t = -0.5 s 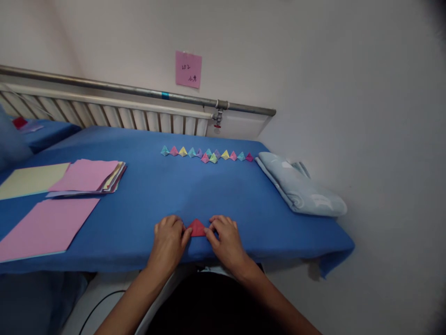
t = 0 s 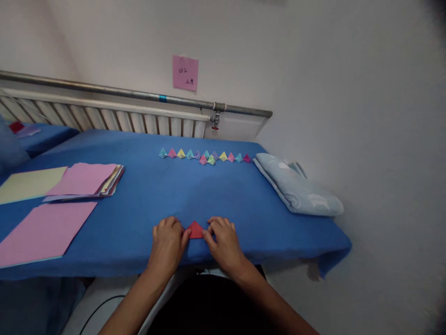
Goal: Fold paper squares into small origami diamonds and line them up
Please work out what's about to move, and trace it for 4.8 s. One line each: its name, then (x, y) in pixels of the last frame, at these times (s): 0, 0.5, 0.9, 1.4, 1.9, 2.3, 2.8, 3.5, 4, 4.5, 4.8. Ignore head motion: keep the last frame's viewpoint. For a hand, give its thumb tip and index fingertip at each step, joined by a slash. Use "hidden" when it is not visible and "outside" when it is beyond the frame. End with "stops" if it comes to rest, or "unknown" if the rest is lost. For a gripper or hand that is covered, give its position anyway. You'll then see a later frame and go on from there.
red origami paper: (196, 231) (196, 231) (198, 231) (194, 230) (188, 233) (186, 234) (192, 232) (196, 232) (194, 230) (188, 233) (187, 232)
left hand: (188, 228)/(183, 234) (188, 228)/(185, 230) (193, 235)/(199, 238) (188, 239)/(199, 235) (180, 246)/(192, 235) (178, 252)/(183, 237) (193, 250)/(197, 238) (193, 247)/(200, 238) (193, 247)/(199, 237) (156, 246)/(162, 232) (160, 248)/(167, 234)
right hand: (205, 228)/(208, 236) (205, 228)/(209, 235) (205, 230)/(212, 232) (197, 227)/(190, 230) (192, 231)/(187, 234) (192, 230)/(188, 234) (197, 231)/(189, 229) (216, 232)/(207, 224) (203, 236)/(194, 232) (192, 238)/(186, 236) (192, 236)/(183, 236)

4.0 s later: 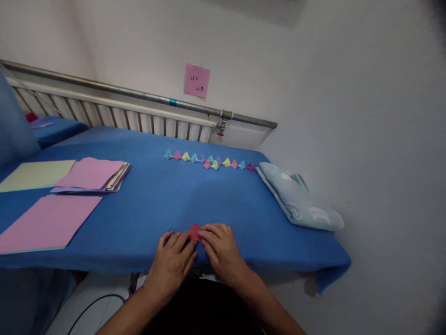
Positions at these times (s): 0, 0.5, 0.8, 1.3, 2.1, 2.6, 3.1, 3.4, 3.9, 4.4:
red origami paper: (195, 233) (189, 235) (188, 234) (188, 235) (186, 211) (185, 209) (185, 203) (188, 201) (190, 205) (187, 209)
left hand: (193, 249)/(200, 240) (157, 245)/(164, 232) (162, 247)/(169, 234) (168, 246)/(176, 234) (188, 214)/(191, 217) (188, 210)/(190, 215) (181, 206)/(184, 209) (183, 206)/(187, 205) (184, 206)/(187, 202) (181, 211)/(184, 210)
right hand: (204, 239)/(195, 234) (193, 240)/(187, 237) (193, 238)/(184, 237) (195, 235)/(187, 236) (195, 215)/(185, 211) (196, 213)/(185, 208) (194, 203)/(187, 205) (195, 201)/(188, 203) (195, 202)/(190, 200) (195, 205)/(190, 206)

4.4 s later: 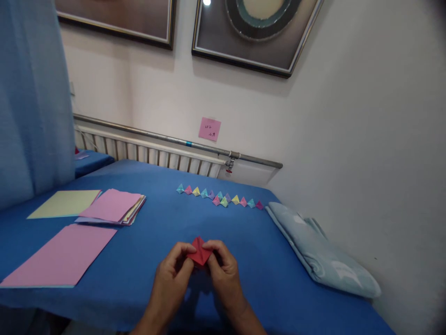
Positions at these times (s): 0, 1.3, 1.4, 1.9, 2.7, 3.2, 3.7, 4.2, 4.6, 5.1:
red origami paper: (199, 253) (200, 271) (200, 272) (202, 265) (196, 283) (196, 295) (197, 289) stops
left hand: (194, 255)/(196, 253) (198, 260)/(197, 270) (200, 261)/(197, 272) (204, 272)/(197, 284) (192, 289)/(185, 311) (184, 288)/(199, 289) (186, 290)/(198, 290) (189, 293)/(196, 287) (189, 287)/(194, 288) (191, 278)/(189, 281)
right hand: (208, 249)/(202, 249) (200, 253)/(198, 257) (202, 251)/(200, 259) (205, 248)/(202, 257) (196, 263)/(195, 274) (194, 273)/(193, 271) (206, 305)/(198, 293) (203, 301)/(199, 293) (205, 294)/(200, 292) (205, 284)/(204, 288)

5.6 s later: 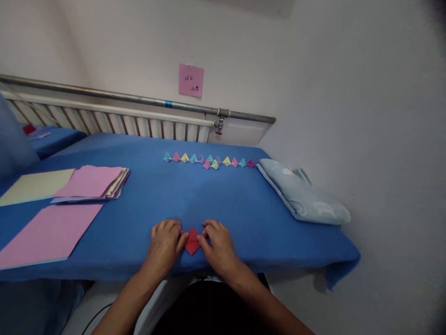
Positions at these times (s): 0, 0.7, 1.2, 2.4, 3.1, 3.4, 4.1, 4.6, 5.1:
red origami paper: (192, 242) (192, 242) (193, 242) (198, 223) (195, 238) (194, 235) (193, 246) (193, 244) (193, 241)
left hand: (186, 232)/(183, 234) (186, 233)/(180, 236) (187, 232)/(189, 229) (194, 218)/(186, 224) (195, 237)/(190, 240) (196, 234)/(192, 237) (185, 251)/(193, 245) (187, 251)/(193, 248) (186, 242)/(187, 245)
right hand: (200, 235)/(200, 240) (201, 236)/(203, 238) (202, 236)/(204, 238) (199, 233)/(198, 231) (203, 239)/(203, 245) (203, 234)/(198, 238) (201, 251)/(194, 243) (201, 250)/(197, 249) (201, 243)/(201, 246)

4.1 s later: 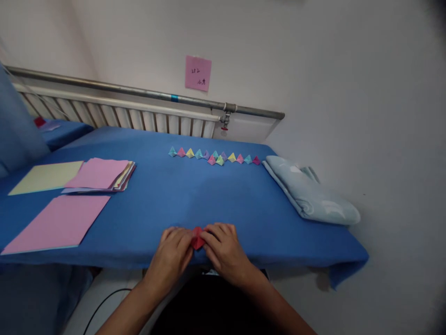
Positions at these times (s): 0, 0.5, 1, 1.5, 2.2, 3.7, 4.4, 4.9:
left hand: (190, 243)/(198, 239) (192, 243)/(197, 242) (191, 235)/(191, 238) (191, 231)/(188, 236) (192, 231)/(185, 236) (181, 255)/(196, 238) (165, 244)/(173, 232) (187, 238)/(190, 235)
right hand: (206, 244)/(199, 236) (205, 244)/(201, 242) (205, 236)/(205, 240) (206, 233)/(207, 238) (207, 233)/(211, 238) (200, 257)/(193, 235) (197, 237)/(200, 238) (199, 228)/(199, 229)

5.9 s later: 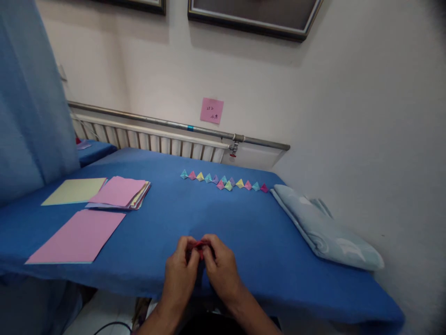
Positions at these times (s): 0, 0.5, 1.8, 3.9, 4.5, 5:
red origami paper: (199, 247) (200, 243) (200, 256) (202, 276) (200, 255) (204, 251)
left hand: (197, 246)/(198, 246) (198, 246)/(197, 239) (199, 262)/(196, 238) unknown
right hand: (207, 245)/(198, 244) (206, 247)/(198, 244) (203, 259)/(199, 260) (200, 255)/(205, 264) (209, 267)/(198, 265) (206, 254)/(201, 253)

